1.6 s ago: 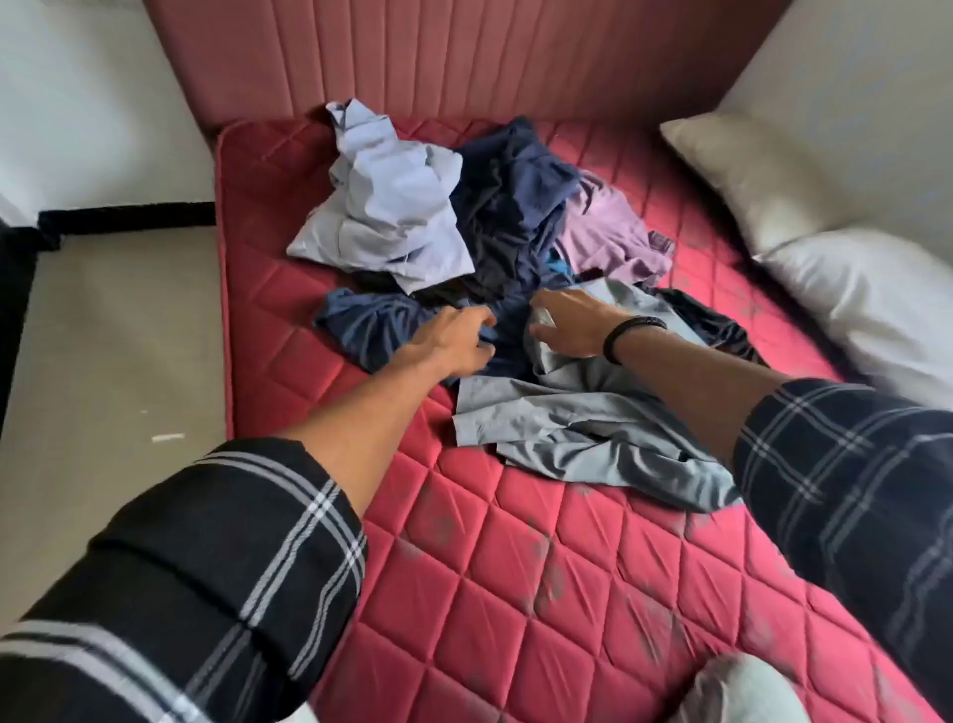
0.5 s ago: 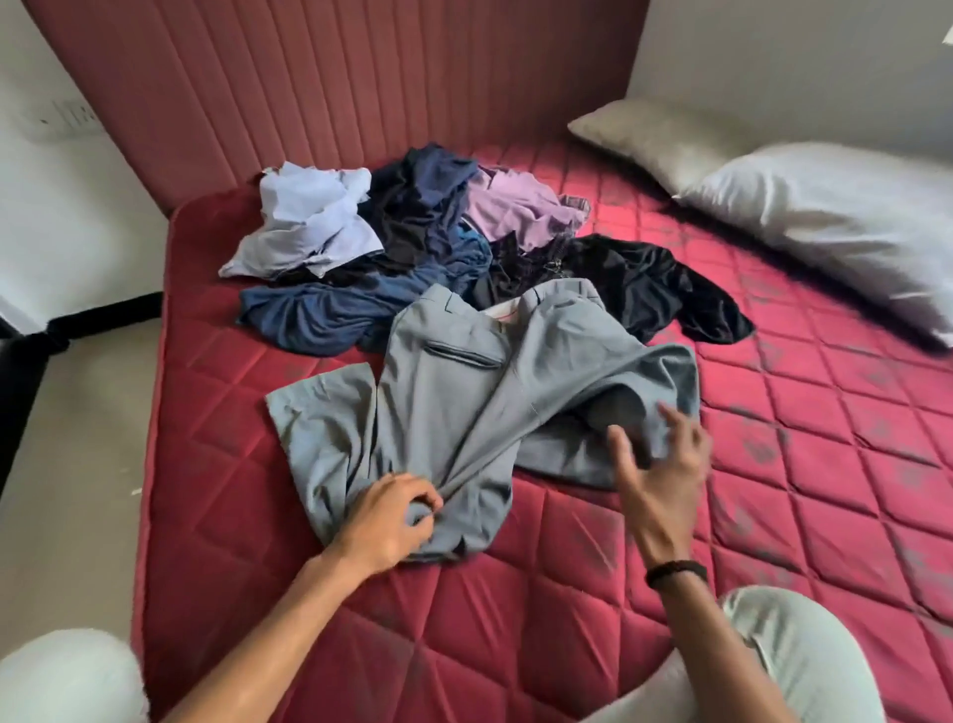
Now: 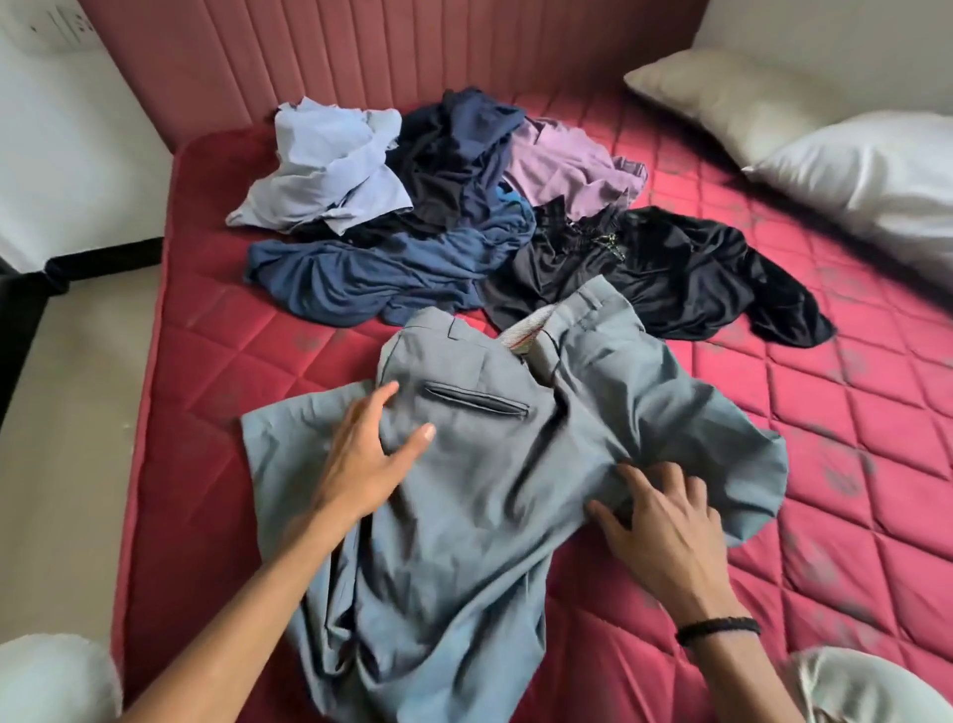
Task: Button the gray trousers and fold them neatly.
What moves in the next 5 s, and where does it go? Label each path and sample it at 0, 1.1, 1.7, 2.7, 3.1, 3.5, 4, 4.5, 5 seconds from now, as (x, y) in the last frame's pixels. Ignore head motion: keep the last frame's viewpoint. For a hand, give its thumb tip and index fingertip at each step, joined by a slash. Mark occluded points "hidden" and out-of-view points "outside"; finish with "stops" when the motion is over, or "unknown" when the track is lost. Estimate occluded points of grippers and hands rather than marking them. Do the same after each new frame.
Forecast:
gray trousers: (484, 499) (504, 529) (532, 434) (592, 456) outside outside (465, 442) (464, 427) (472, 416)
left hand: (430, 434)/(396, 391) (350, 421)/(345, 424) (390, 247)/(364, 225) outside unknown
right hand: (592, 509)/(626, 483) (618, 395)/(660, 373) (762, 178)/(751, 217) unknown

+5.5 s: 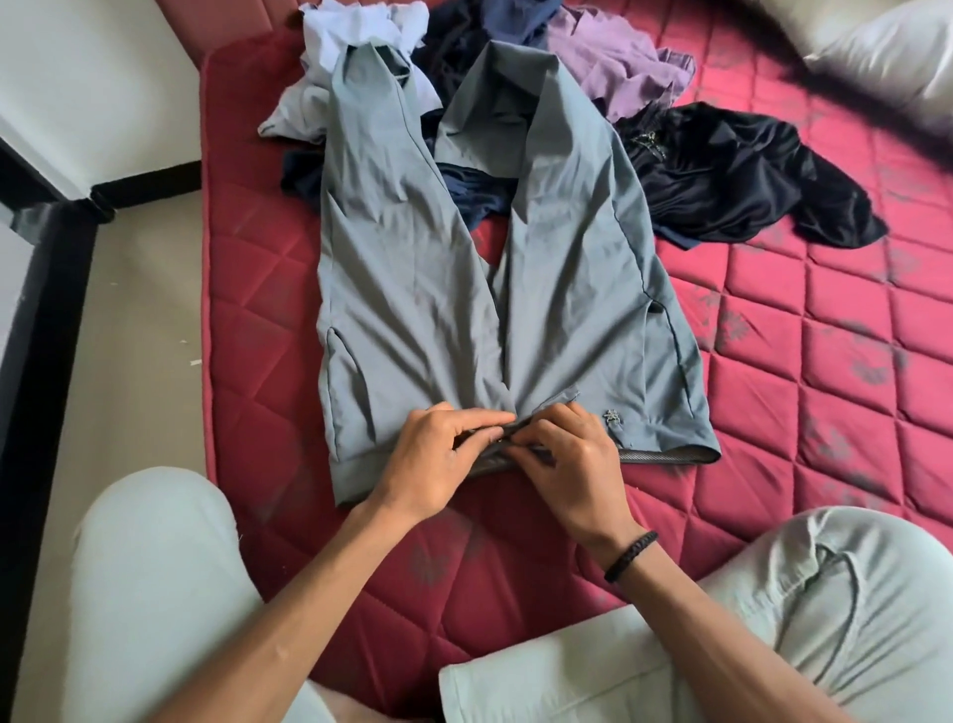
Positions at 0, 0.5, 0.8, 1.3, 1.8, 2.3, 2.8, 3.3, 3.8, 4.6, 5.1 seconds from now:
left hand: (500, 429)/(512, 409) (478, 419)/(484, 400) (488, 431)/(496, 411) (495, 431)/(504, 409) (485, 439)/(500, 423) (547, 415)/(549, 401) (542, 421)/(542, 407) (545, 425)/(547, 408) (532, 433)/(553, 419) (449, 463)/(463, 406) (471, 346)/(466, 312)
right hand: (509, 446)/(522, 441) (515, 438)/(506, 435) (514, 440)/(511, 437) (517, 439)/(527, 439) (556, 435)/(550, 421) (589, 425)/(577, 408) (579, 434)/(555, 430) (565, 436)/(569, 428) (577, 432)/(554, 416) (550, 453)/(581, 458) (504, 375)/(493, 373)

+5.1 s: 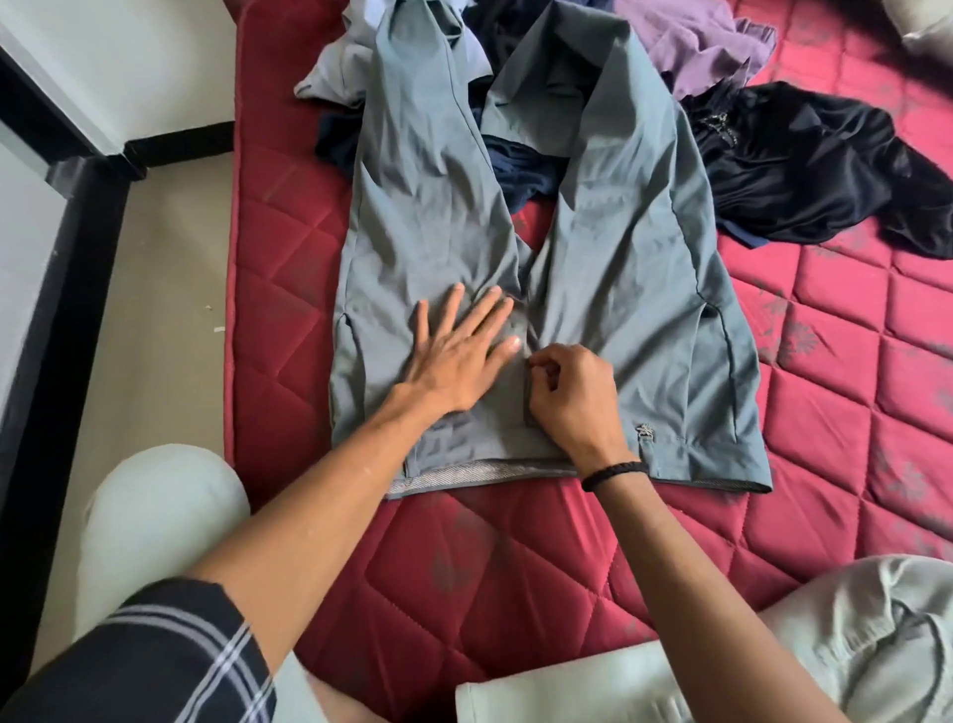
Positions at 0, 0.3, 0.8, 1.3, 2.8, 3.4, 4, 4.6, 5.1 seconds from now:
left hand: (507, 339)/(504, 301) (486, 327)/(487, 289) (495, 338)/(514, 309) (506, 333)/(511, 317) (526, 410)/(523, 327) (512, 320)/(503, 325) (525, 328)/(494, 312) (522, 323)/(496, 310) (492, 362)/(505, 333)
right hand: (542, 373)/(530, 370) (527, 365)/(535, 357) (518, 337)/(514, 330) (530, 368)/(527, 378) (528, 377)/(527, 372) (516, 378)/(518, 354) (531, 356)/(509, 350) (520, 378)/(518, 384) (514, 368)/(517, 361)

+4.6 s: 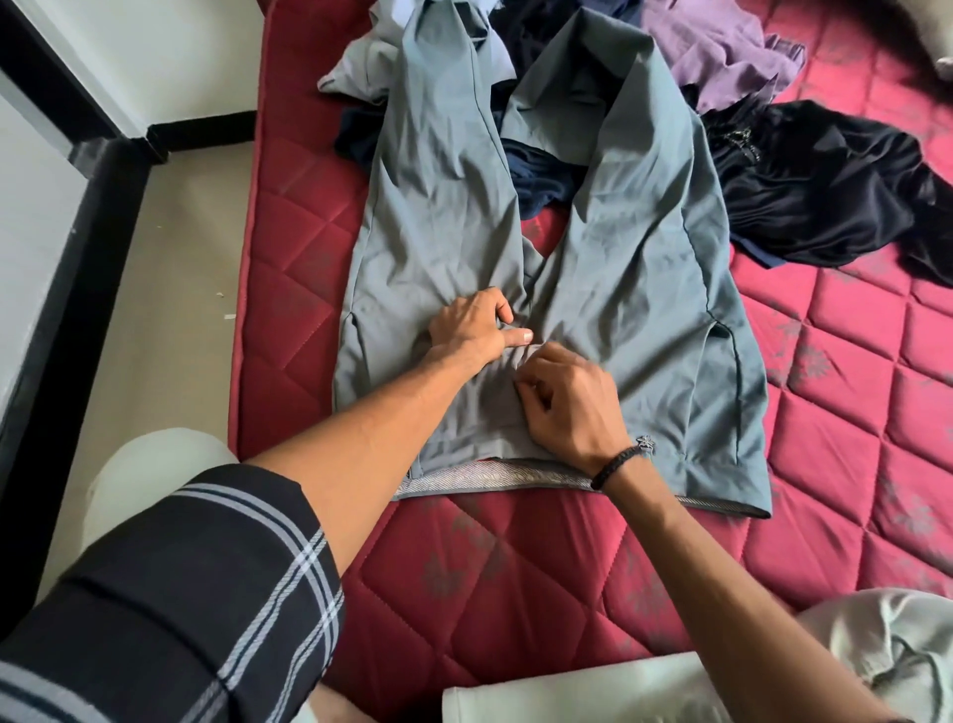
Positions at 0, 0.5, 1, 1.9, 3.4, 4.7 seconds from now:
gray trousers: (554, 276) (562, 278) (550, 278) (555, 275) (555, 301) (558, 301)
left hand: (531, 330)/(506, 316) (498, 368)/(513, 340) (514, 358)/(515, 348) (552, 309)/(521, 348) (530, 441)/(496, 389) (535, 425)/(497, 377)
right hand: (526, 386)/(523, 392) (521, 376)/(524, 368) (532, 395)/(527, 388) (544, 348)/(540, 347) (529, 400)/(524, 397) (575, 524)/(568, 470)

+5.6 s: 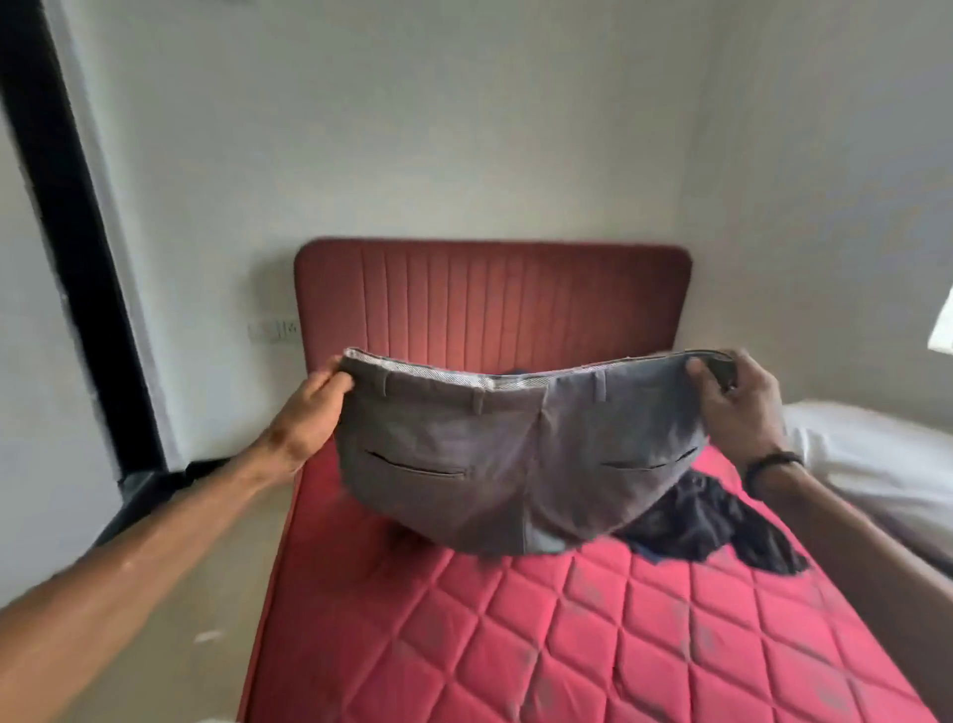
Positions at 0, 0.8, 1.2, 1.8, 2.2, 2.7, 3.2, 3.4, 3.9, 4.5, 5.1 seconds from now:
gray trousers: (529, 477) (583, 161) (605, 194) (635, 237) (660, 197) (681, 188) (692, 174) (683, 162) (566, 492) (509, 641) (492, 660)
left hand: (351, 381)/(372, 384) outside unknown
right hand: (692, 364)/(698, 376) outside unknown

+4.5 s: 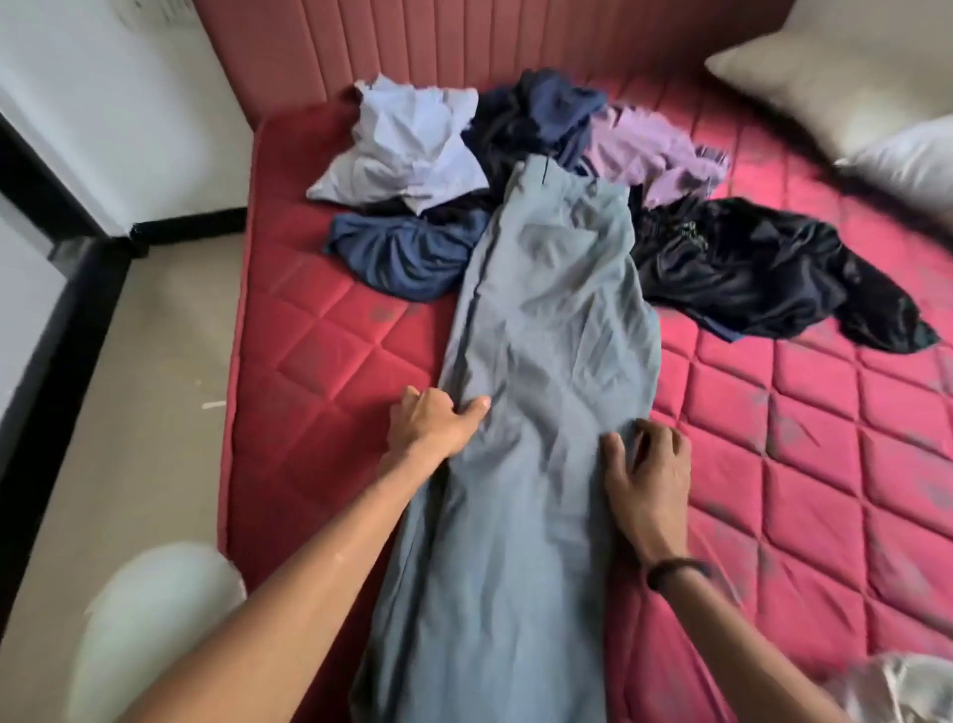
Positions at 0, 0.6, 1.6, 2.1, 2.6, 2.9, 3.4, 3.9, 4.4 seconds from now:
gray trousers: (536, 440) (528, 516) (560, 663) (541, 547) (523, 530) (536, 532) (560, 622) (579, 551) (543, 451)
left hand: (485, 401)/(446, 423) (433, 662)/(404, 712) outside (464, 563)/(437, 591) (367, 683)/(465, 598) outside outside (492, 505)/(519, 551) (469, 464)/(468, 489)
right hand: (606, 449)/(631, 432) outside/(506, 719) outside outside outside/(543, 696) outside outside (670, 598)/(662, 626) (581, 459)/(597, 456)

